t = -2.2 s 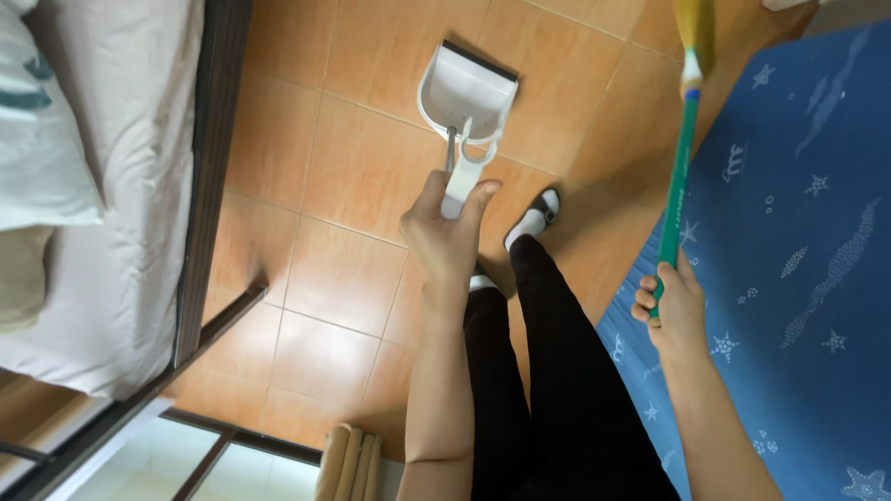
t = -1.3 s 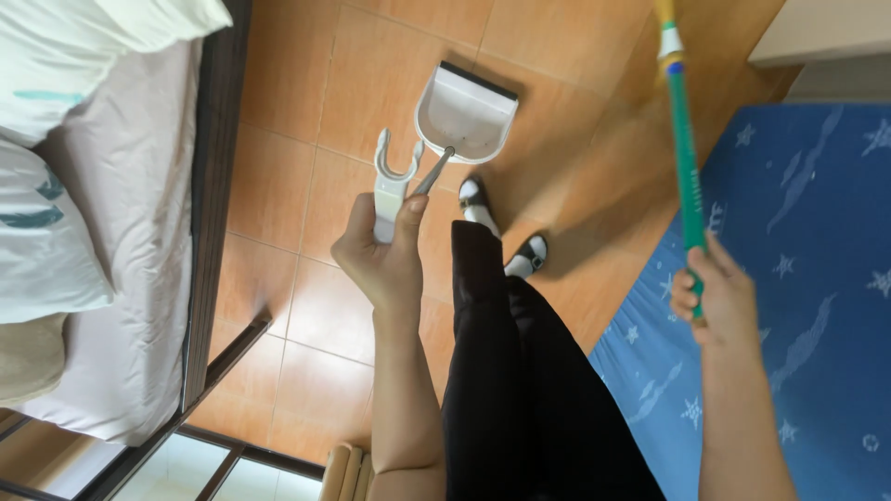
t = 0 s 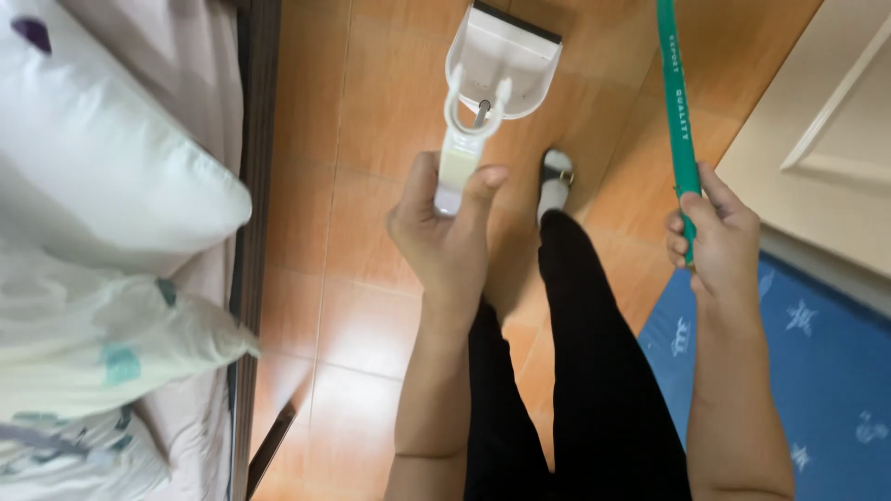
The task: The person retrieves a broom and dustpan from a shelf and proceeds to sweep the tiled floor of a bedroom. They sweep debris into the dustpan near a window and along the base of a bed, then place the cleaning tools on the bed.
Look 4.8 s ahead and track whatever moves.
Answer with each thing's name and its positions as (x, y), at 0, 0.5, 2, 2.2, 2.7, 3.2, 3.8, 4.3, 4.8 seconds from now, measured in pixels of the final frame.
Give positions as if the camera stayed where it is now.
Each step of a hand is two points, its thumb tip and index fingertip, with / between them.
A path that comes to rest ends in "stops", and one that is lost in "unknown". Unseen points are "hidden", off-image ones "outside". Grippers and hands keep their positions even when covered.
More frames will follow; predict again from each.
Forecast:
white long-handled dustpan: (498, 72) outside outside outside outside outside (425, 65) (443, 77) (460, 99)
green-handled straw broom: (671, 56) outside outside outside outside outside outside (523, 30) outside
left hand: (494, 170)/(472, 185) outside outside outside (472, 30)/(442, 48) (507, 37)/(503, 80) (541, 176)/(537, 197) (557, 72)/(547, 109) (629, 161)/(608, 195)
right hand: (682, 203)/(695, 166) outside (774, 87)/(781, 66) (674, 83)/(672, 68) (742, 141)/(730, 117) outside outside outside outside

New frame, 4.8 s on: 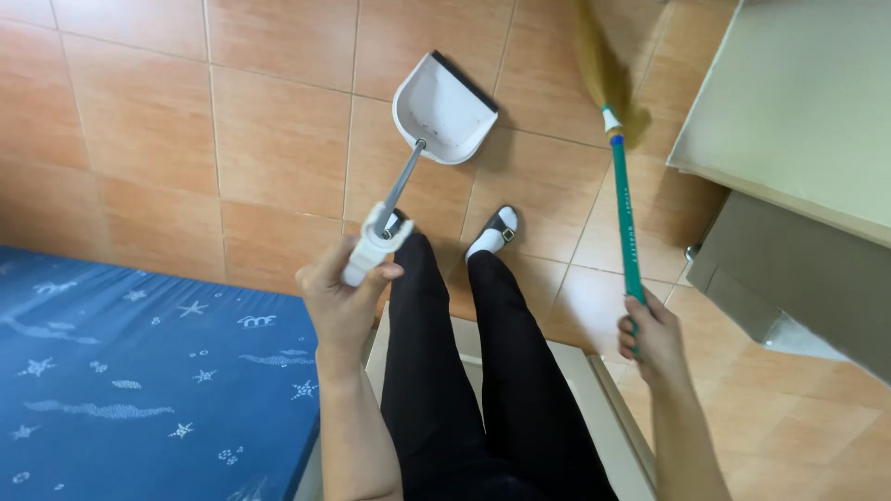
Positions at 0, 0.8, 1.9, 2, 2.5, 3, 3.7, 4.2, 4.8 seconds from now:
white long-handled dustpan: (441, 116) (331, 214) (375, 324) (399, 339) (451, 419) (414, 462) outside outside outside
green-handled straw broom: (618, 150) (483, 81) (538, 140) (545, 172) (471, 300) (331, 299) (370, 336) (466, 361) (407, 333)
left hand: (403, 259)/(376, 249) (274, 337)/(280, 328) (424, 456)/(423, 438) (450, 472)/(444, 458) (482, 476)/(478, 468) (476, 485)/(484, 469) outside outside outside
right hand: (626, 299)/(624, 289) (566, 247)/(565, 227) (646, 232)/(646, 222) (631, 232)/(633, 229) (617, 319)/(608, 312) (449, 299)/(439, 291) (504, 327)/(484, 307) (566, 342)/(546, 323) (486, 324)/(472, 307)

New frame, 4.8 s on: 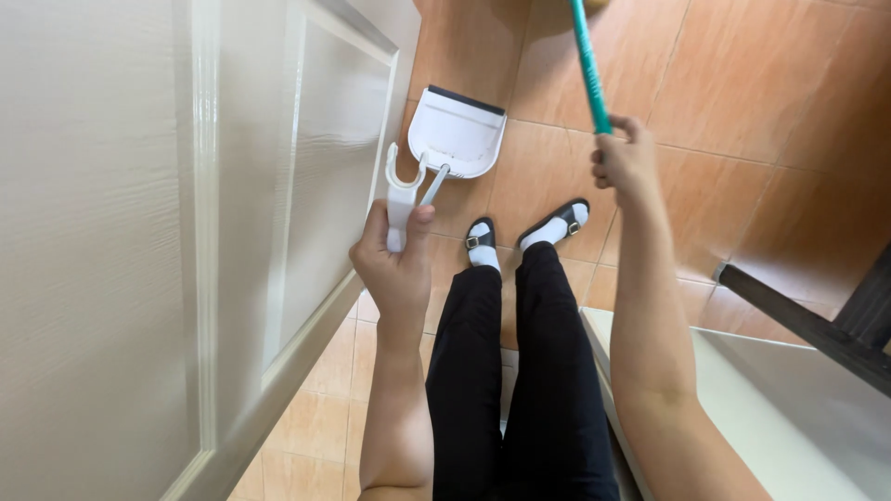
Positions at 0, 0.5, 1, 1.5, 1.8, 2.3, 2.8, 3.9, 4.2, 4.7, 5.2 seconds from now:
white long-handled dustpan: (455, 138) (460, 179) (545, 239) (534, 242) (480, 248) (450, 330) (456, 385) (367, 441) (354, 443) (343, 441) (338, 432)
green-handled straw broom: (581, 28) (526, 164) (648, 183) (577, 218) (675, 136) (519, 265) (607, 311) (463, 375) (509, 311) (430, 373) (477, 292)
left hand: (427, 203)/(414, 222) (414, 241)/(405, 256) (544, 295)/(507, 286) (512, 288)/(472, 286) (443, 316)/(419, 315) (421, 349)/(406, 326) (405, 420)/(399, 407) (365, 473)/(366, 453) (342, 477)/(345, 460) (340, 459)/(343, 458) (344, 471)/(342, 459)
right hand: (599, 144)/(604, 124) (613, 327)/(614, 297) (629, 284)/(632, 270) (675, 399)/(665, 362) (693, 302)/(689, 279) (571, 343)/(567, 328) (681, 436)/(677, 402) (548, 493)/(549, 457) (556, 414)/(560, 382) (489, 443)/(491, 418) (525, 378)/(528, 350)

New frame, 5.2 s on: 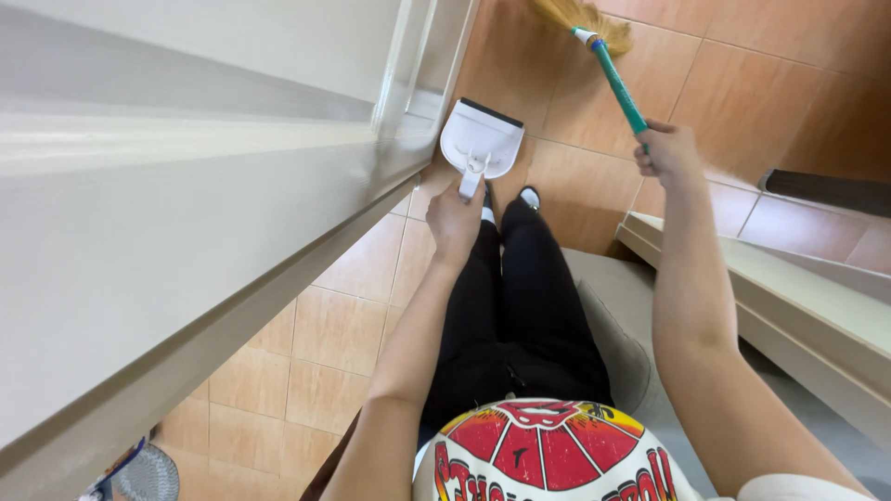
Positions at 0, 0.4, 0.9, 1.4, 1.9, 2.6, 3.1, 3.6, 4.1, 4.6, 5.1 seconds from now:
white long-handled dustpan: (480, 142) (482, 149) (480, 171) (448, 246) (458, 258) (489, 253) (656, 104) outside outside outside outside
green-handled straw broom: (601, 53) (532, 149) (592, 73) (486, 230) (588, 194) (525, 247) (823, 55) outside outside outside outside
left hand: (483, 179)/(474, 185) (480, 188)/(468, 196) (473, 236)/(463, 235) (454, 271)/(445, 277) (441, 302)/(432, 302) (477, 281)/(464, 270) (603, 130)/(571, 152) outside outside outside outside
right hand: (638, 142)/(637, 125) (571, 203)/(566, 205) (630, 165)/(632, 148) (525, 286)/(526, 272) (598, 284)/(604, 271) (590, 317)/(579, 314) (777, 237)/(779, 212) outside outside outside outside

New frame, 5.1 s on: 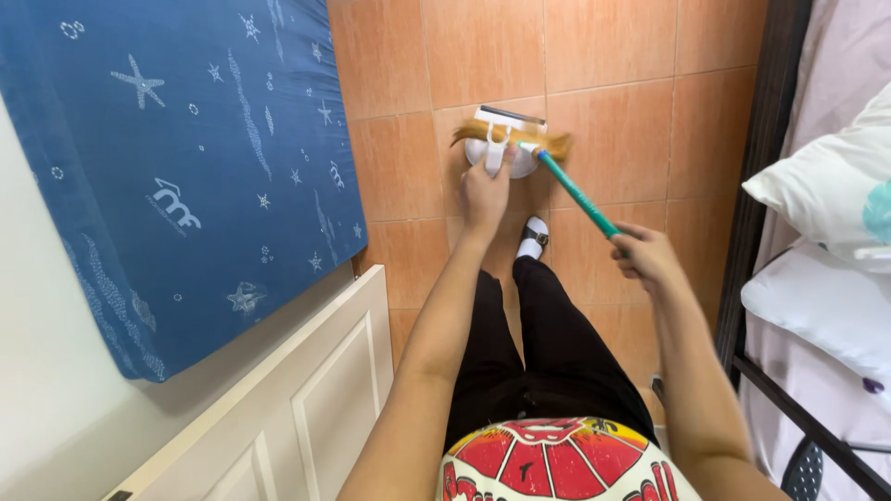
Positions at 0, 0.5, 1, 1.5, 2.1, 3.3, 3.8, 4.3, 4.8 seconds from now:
white long-handled dustpan: (501, 150) (502, 158) (498, 164) (522, 99) outside hidden hidden hidden hidden
green-handled straw broom: (547, 161) (620, 89) (556, 176) (641, 32) outside outside outside outside outside
left hand: (514, 146)/(505, 154) (505, 159)/(497, 178) (502, 165)/(496, 173) (498, 77)/(488, 99) outside unknown
right hand: (614, 237)/(611, 223) (637, 175)/(636, 157) (618, 252)/(615, 239) (694, 187)/(698, 159) outside outside outside outside outside

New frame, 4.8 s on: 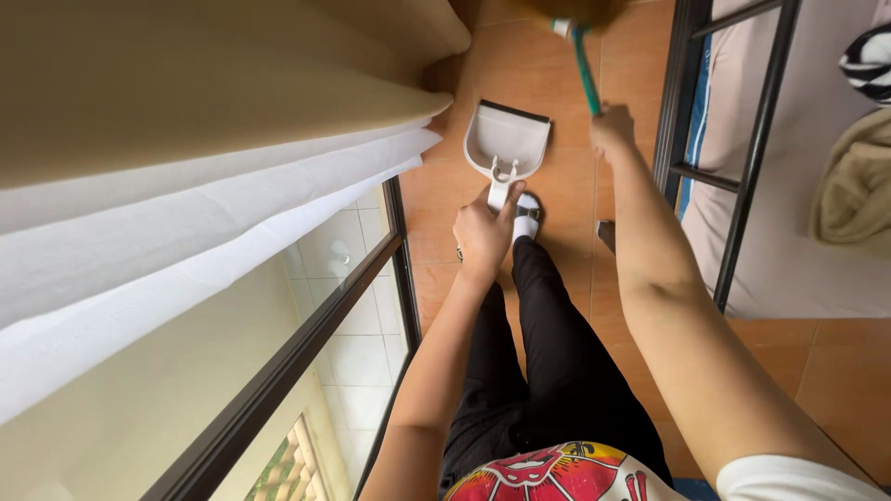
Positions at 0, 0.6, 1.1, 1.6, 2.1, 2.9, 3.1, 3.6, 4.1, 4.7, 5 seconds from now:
white long-handled dustpan: (505, 143) (511, 154) (495, 205) (513, 232) (506, 242) (486, 238) (487, 230) (429, 254) (414, 293) (410, 336) (410, 360)
green-handled straw broom: (578, 39) (636, 119) (521, 198) (641, 209) (535, 242) (521, 239) (558, 212) (557, 122) (484, 248) (451, 221) (464, 301)
left hand: (523, 184)/(509, 193) (500, 222)/(482, 222) (502, 230)/(475, 227) (490, 268)/(468, 248) (489, 265)/(472, 252) (458, 261)/(442, 263) (436, 277)/(421, 288) (401, 306)/(408, 324) (399, 347)/(410, 357) (398, 392)/(413, 400) (401, 404)/(416, 413)
right hand: (596, 112)/(592, 114) (653, 253)/(654, 241) (560, 274)/(555, 270) (618, 292)/(618, 295) (569, 343)/(569, 327) (553, 325)/(551, 316) (605, 332)/(610, 309) (569, 188)/(571, 193) (586, 287)/(579, 265) (503, 254)/(488, 247) (552, 325)/(543, 306)

